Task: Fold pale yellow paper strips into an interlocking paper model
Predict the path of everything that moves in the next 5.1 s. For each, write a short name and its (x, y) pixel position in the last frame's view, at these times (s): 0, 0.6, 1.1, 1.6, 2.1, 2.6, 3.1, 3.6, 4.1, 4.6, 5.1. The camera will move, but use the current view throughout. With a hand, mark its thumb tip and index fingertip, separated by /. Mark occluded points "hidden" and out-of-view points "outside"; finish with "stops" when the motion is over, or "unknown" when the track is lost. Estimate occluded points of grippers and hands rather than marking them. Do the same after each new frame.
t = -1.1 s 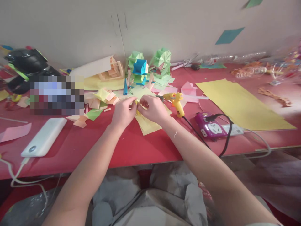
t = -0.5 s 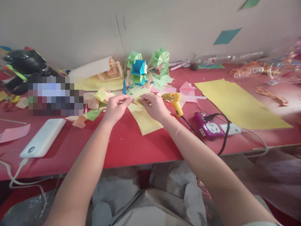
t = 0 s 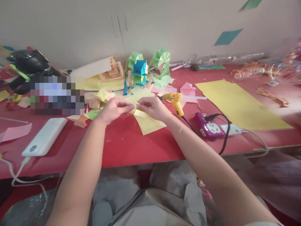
small folded pale yellow paper piece: (136, 110) (136, 110) (134, 100) stops
left hand: (137, 108)/(134, 109) (134, 109)/(131, 112) (134, 102)/(132, 105) (136, 101)/(133, 100) (135, 99)/(133, 98) (135, 101)/(134, 101) (136, 101)/(134, 101) (133, 102)/(132, 101) (135, 103)/(130, 97) (137, 104)/(134, 102) (138, 102)/(135, 101)
right hand: (135, 106)/(137, 109) (134, 106)/(136, 108) (134, 102)/(140, 99) (134, 103)/(140, 106) (136, 99)/(139, 103) (136, 103)/(137, 101) (136, 102)/(138, 102) (137, 102)/(137, 103) (137, 102)/(136, 103) (135, 103)/(138, 100) (136, 102)/(136, 103)

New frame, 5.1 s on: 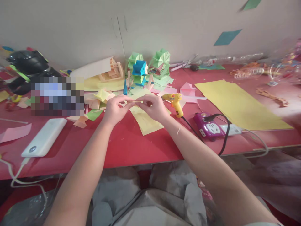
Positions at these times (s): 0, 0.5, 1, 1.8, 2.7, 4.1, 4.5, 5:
small folded pale yellow paper piece: (135, 102) (131, 96) (134, 99) (136, 101) (138, 101) (135, 99) (135, 99) (137, 105)
left hand: (138, 103)/(135, 102) (134, 101)/(128, 91) (136, 105)/(135, 93) (138, 103)/(138, 97) (138, 102)/(139, 100) (134, 100)/(132, 100) (133, 100)/(132, 100) (133, 102)/(131, 103)
right hand: (136, 102)/(135, 103) (136, 103)/(136, 100) (138, 98)/(142, 99) (135, 100)/(144, 105) (135, 100)/(139, 103) stops

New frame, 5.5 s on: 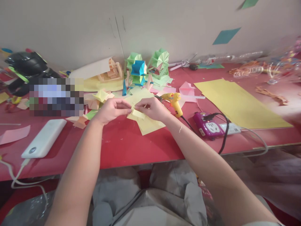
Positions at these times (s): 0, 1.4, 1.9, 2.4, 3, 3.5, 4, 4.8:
small folded pale yellow paper piece: (135, 112) (136, 104) (134, 107) (133, 113) (124, 100) (117, 91) stops
pale yellow paper sheet: (138, 96) (138, 96) (138, 96) (138, 96) (138, 96) (136, 102) (137, 102) (124, 97)
left hand: (133, 111)/(130, 108) (136, 106)/(131, 102) (137, 106)/(133, 104) (138, 107)/(135, 108) (130, 102)/(127, 98) (133, 105)/(128, 99) (136, 113)/(134, 102) (113, 93)/(102, 82)
right hand: (134, 107)/(135, 110) (137, 95)/(142, 107) (134, 102)/(137, 105) (130, 109)/(139, 111) (138, 103)/(138, 106) (137, 116)/(135, 107) (144, 110)/(137, 102) (145, 101)/(140, 91)

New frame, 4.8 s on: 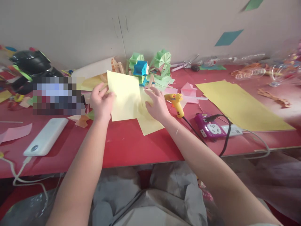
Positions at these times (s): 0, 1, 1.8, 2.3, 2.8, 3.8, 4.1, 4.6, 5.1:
pale yellow paper sheet: (126, 97) (135, 103) (122, 91) (131, 92) (123, 84) (140, 115) (139, 116) (138, 117) (137, 117)
left hand: (115, 92)/(104, 82) (125, 94)/(122, 94) (133, 98)/(134, 94) (129, 97)/(118, 92) (134, 103)/(131, 95) (130, 100)/(128, 96) (136, 100)/(129, 95) (133, 99)/(128, 94) (129, 91)/(125, 93)
right hand: (147, 101)/(142, 91) (142, 94)/(143, 96) (130, 112)/(130, 97) (141, 99)/(148, 103) (142, 98)/(140, 100) (141, 95)/(138, 101) (138, 105)/(138, 102) (138, 105)/(139, 106) (137, 103)/(136, 103)

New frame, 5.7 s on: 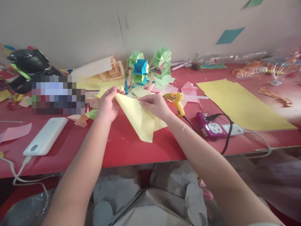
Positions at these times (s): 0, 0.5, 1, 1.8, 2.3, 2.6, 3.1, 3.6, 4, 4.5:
left hand: (119, 86)/(117, 90) (120, 91)/(115, 90) (119, 92)/(114, 90) (123, 95)/(119, 93) (121, 95)/(118, 92) (121, 94)/(118, 93) (117, 91)/(114, 91) (117, 89)/(113, 92) (114, 86)/(111, 92) (114, 86)/(111, 92)

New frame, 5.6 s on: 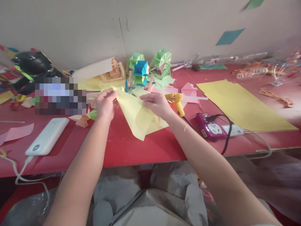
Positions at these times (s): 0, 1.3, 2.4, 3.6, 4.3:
pale yellow paper sheet: (136, 112) (137, 107) (139, 100) (140, 95) (139, 92)
left hand: (119, 91)/(115, 92) (128, 94)/(127, 98) (133, 101)/(131, 102) (130, 102)/(130, 103) (126, 98)/(126, 101)
right hand: (144, 104)/(139, 99) (148, 99)/(143, 93) (151, 96)/(147, 89) (154, 93)/(150, 86) (152, 95)/(148, 89)

